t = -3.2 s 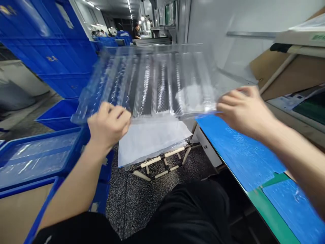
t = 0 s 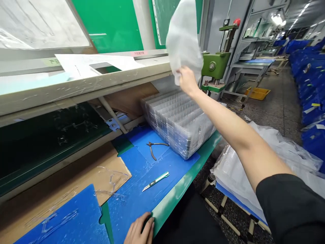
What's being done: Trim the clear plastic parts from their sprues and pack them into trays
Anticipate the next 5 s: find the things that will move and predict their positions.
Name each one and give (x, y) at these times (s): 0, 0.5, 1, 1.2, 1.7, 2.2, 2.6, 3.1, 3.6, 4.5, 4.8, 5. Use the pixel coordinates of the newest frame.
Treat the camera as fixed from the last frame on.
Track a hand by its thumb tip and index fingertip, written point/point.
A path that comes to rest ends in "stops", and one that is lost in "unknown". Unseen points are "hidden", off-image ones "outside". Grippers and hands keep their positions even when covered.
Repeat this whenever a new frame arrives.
white foam sheet: (184, 41) (176, 72) (171, 91) (171, 91) (171, 91) (171, 91) hidden hidden hidden hidden hidden hidden
green craft knife: (156, 181) (156, 181) (156, 181) (152, 183) (127, 152) (131, 147) stops
cutting pliers: (154, 147) (154, 147) (154, 147) (154, 147) (154, 147) (153, 148) (157, 150) (136, 214) (133, 221) (130, 217) (139, 216) (152, 222)
clear plastic part: hidden hidden (98, 194) (93, 198) (80, 209) (96, 227) (100, 217) (104, 203) (105, 206) (109, 207) (119, 198) (122, 197)
clear plastic part: hidden hidden hidden hidden (101, 182) (124, 199) (129, 185) (135, 174) (140, 176) (145, 179) (151, 179) (151, 179)
clear plastic sprue: hidden hidden hidden hidden (103, 202) (122, 215) (131, 200) (135, 188) (140, 193) (142, 194) (148, 182) (148, 182)

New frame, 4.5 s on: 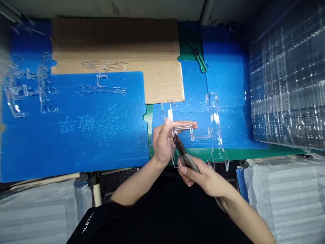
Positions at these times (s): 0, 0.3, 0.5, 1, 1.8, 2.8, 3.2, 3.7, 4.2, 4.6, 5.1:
cutting pliers: (183, 152) (186, 152) (198, 169) (220, 185) (208, 159) (210, 158) (211, 158) (211, 160) (214, 153) (227, 166) (234, 148)
clear plastic part: (171, 129) (168, 116) (167, 119) stops
clear plastic part: (216, 129) (212, 128) (212, 128) (224, 122) (198, 133) (202, 135) (203, 134) (202, 137) (203, 136) (196, 131) (196, 131)
clear plastic sprue: (192, 132) (195, 121) (195, 121) (197, 124) (209, 136) (215, 138) (216, 139) (217, 141) (198, 118) (197, 93) outside
left hand: (167, 115)/(191, 124) (173, 115)/(175, 111) (170, 108)/(160, 98) (227, 110)/(228, 109) (204, 142)/(192, 148) (209, 143)/(196, 151) (210, 143)/(197, 152) (208, 144)/(196, 153) (212, 141)/(194, 149) (190, 104)/(184, 96) outside/(15, 84)
right hand: (177, 166)/(180, 169) (181, 164)/(184, 166) (196, 184)/(196, 185) (213, 196)/(209, 196) (199, 168)/(199, 169) (200, 165)/(199, 168) (202, 168)/(200, 169) (203, 169)/(202, 172) (206, 161)/(205, 164) (219, 173)/(216, 176) (224, 156)/(219, 156)

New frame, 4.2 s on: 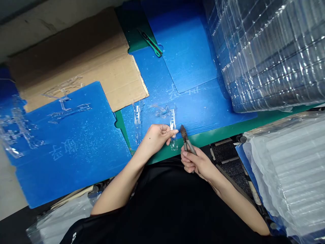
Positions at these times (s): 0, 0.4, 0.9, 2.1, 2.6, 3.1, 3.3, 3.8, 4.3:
green craft knife: (151, 43) (151, 43) (151, 43) (151, 43) (140, 36) (180, 109) (179, 127) (163, 156) (161, 160)
cutting pliers: (186, 141) (201, 150) (200, 129) (180, 55) (182, 41) stops
clear plastic part: (137, 119) (137, 119) (137, 119) (137, 119) (137, 119) (129, 118) (146, 132) (139, 155) (134, 161)
clear plastic sprue: (161, 110) (149, 84) outside hidden hidden hidden hidden hidden hidden
clear sprue with two parts: outside outside outside (71, 152) (69, 147) stops
left hand: (182, 129)/(169, 142) (150, 98)/(143, 92) outside (20, 154)/(23, 159) (104, 125)/(100, 126) (130, 123)/(134, 115) (144, 137)/(148, 131) (139, 157)/(143, 156) (132, 164)/(135, 165)
right hand: (180, 152)/(185, 154) (195, 160)/(197, 163) (190, 144)/(193, 142) (177, 64)/(186, 56) (140, 34)/(143, 33) (174, 106)/(173, 111) (177, 128)/(173, 134) (165, 165)/(143, 140) (157, 168)/(138, 137)

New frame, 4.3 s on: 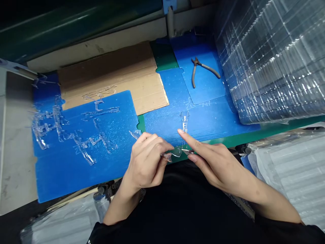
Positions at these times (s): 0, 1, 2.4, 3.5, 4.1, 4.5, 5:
green craft knife: (189, 152) (187, 163) (204, 152) (198, 153) (188, 163) (191, 160) (198, 151)
clear plastic part: (165, 153) (177, 160) (162, 132) (155, 146) (163, 153) (165, 155) (262, 161)
left hand: (167, 153)/(172, 153) (175, 164)/(181, 168) (151, 115)/(158, 109) (163, 154)/(163, 146) (173, 161)/(168, 154) (175, 167)/(171, 160) (212, 208)/(203, 202)
right hand: (191, 155)/(179, 131) (195, 167)/(184, 148) (184, 157)/(181, 155) (199, 161)/(194, 159) (194, 170)/(186, 161) (195, 164)/(188, 158) (198, 160)/(201, 158)

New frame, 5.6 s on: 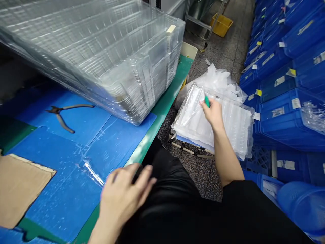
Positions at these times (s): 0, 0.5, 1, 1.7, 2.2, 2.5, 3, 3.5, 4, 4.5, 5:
green craft knife: (207, 101) (193, 103) (123, 166) (70, 234) (76, 222) (61, 218) outside outside outside (44, 225) outside
clear plastic part: (94, 174) (91, 172) (55, 218) outside outside outside outside outside outside outside outside
left hand: (146, 175)/(144, 168) (97, 177)/(94, 182) (41, 232)/(50, 221) outside outside outside outside outside outside outside outside
right hand: (197, 104)/(198, 109) (185, 101)/(190, 102) (114, 172)/(108, 166) outside/(41, 243) (62, 235)/(49, 230) (45, 236)/(30, 234) outside outside outside (34, 241)/(2, 237) outside

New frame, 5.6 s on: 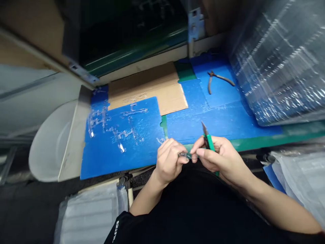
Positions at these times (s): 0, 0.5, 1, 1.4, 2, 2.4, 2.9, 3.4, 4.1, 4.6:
green craft knife: (209, 142) (140, 165) (144, 148) (158, 142) (179, 99) (183, 99) stops
cutting pliers: (216, 78) (216, 78) (216, 78) (216, 78) (216, 78) (219, 84) (202, 147) (201, 148) (200, 146) (203, 148)
clear plastic part: (184, 155) (90, 189) (87, 211) hidden hidden hidden hidden hidden hidden hidden
clear sprue with two parts: (127, 136) (127, 136) (127, 136) (127, 136) (127, 135) (156, 129) (196, 115) (198, 120) (200, 122) (206, 124)
left hand: (189, 160)/(187, 152) (104, 194)/(93, 188) (88, 208)/(85, 209) (88, 207)/(89, 207) (123, 136)/(118, 144) (147, 134)/(145, 141) (183, 119)/(181, 128) (185, 123)/(183, 132) (186, 126)/(183, 135) (193, 127)/(191, 136)
right hand: (193, 149)/(193, 154) (135, 170)/(142, 164) (143, 151)/(149, 151) (155, 144)/(159, 141) (180, 91)/(188, 95) (215, 79)/(222, 84) (201, 151)/(200, 153) (198, 150)/(199, 151) (197, 150)/(198, 152) (202, 153)/(202, 155)

